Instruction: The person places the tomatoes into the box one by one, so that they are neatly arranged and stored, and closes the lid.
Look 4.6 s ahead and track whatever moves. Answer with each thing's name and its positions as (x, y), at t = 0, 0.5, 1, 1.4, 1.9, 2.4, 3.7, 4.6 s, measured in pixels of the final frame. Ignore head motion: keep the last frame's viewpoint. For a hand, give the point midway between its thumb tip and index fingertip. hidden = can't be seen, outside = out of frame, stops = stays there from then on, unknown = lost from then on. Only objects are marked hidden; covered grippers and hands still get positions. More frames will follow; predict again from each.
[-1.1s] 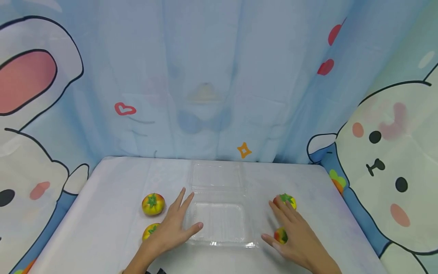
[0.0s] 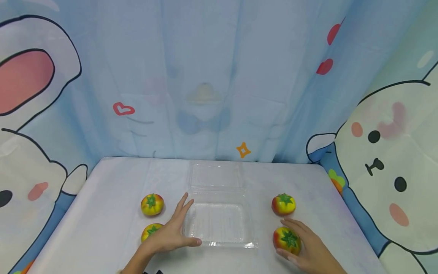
yellow-red tomato: (287, 240) (287, 240) (287, 239) (287, 239) (285, 235) (280, 228) (256, 222) (240, 221)
right hand: (286, 233) (287, 236) (289, 236) (288, 236) (288, 232) (282, 222) (261, 218) (247, 218)

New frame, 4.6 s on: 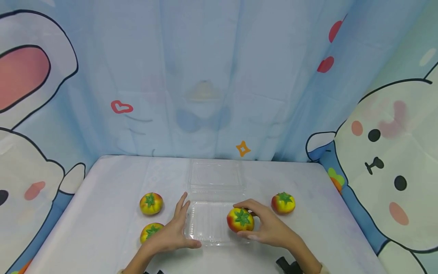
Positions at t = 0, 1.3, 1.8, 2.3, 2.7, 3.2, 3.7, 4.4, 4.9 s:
yellow-red tomato: (240, 221) (233, 225) (233, 226) (234, 227) stops
right hand: (247, 217) (239, 223) (238, 224) (238, 224) (239, 224) (239, 222) (247, 214) (282, 194) (291, 194)

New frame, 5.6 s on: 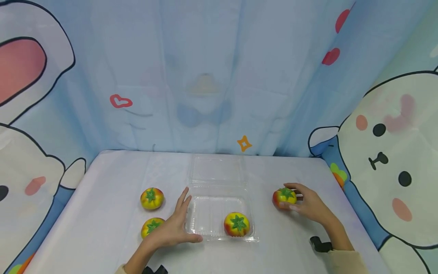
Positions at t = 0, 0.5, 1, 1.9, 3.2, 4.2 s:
yellow-red tomato: (285, 199) (285, 198) (285, 198) (287, 196) (261, 197) (244, 196)
right hand: (292, 192) (291, 193) (291, 194) (293, 191) (268, 192) (252, 193)

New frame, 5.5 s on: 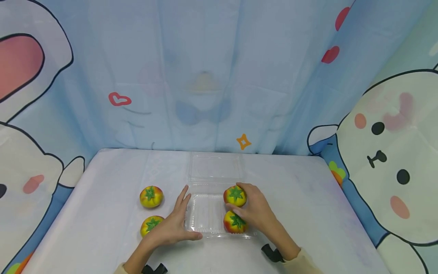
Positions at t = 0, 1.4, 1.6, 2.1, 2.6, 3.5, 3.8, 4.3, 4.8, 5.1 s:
right hand: (243, 193) (242, 194) (243, 195) (246, 191) (254, 196) (255, 211) (254, 214) stops

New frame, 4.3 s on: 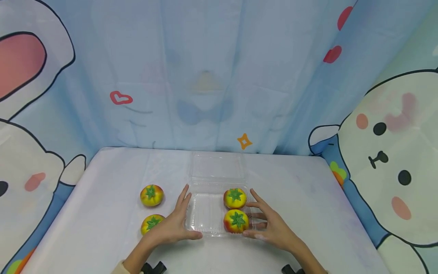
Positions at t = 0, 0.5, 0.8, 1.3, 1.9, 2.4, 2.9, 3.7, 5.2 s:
yellow-red tomato: (153, 225) (153, 225) (153, 225) (153, 225) (153, 225) (153, 225) (154, 226) (155, 226) (178, 213)
left hand: (210, 208) (211, 208) (207, 202) (193, 210) (175, 222) (173, 225) (172, 225) (173, 225) (194, 209)

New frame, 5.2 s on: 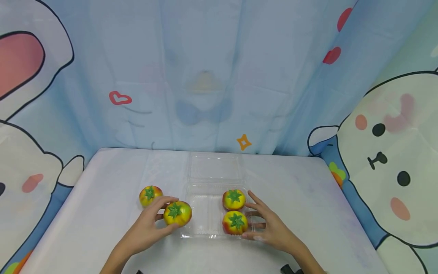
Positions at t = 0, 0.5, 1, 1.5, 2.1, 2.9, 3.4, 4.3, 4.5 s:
yellow-red tomato: (178, 214) (188, 216) (196, 215) (201, 218) (206, 219) (205, 222) stops
left hand: (194, 210) (203, 212) (211, 212) (216, 215) (221, 216) (221, 219) (220, 212) (179, 189) (172, 190)

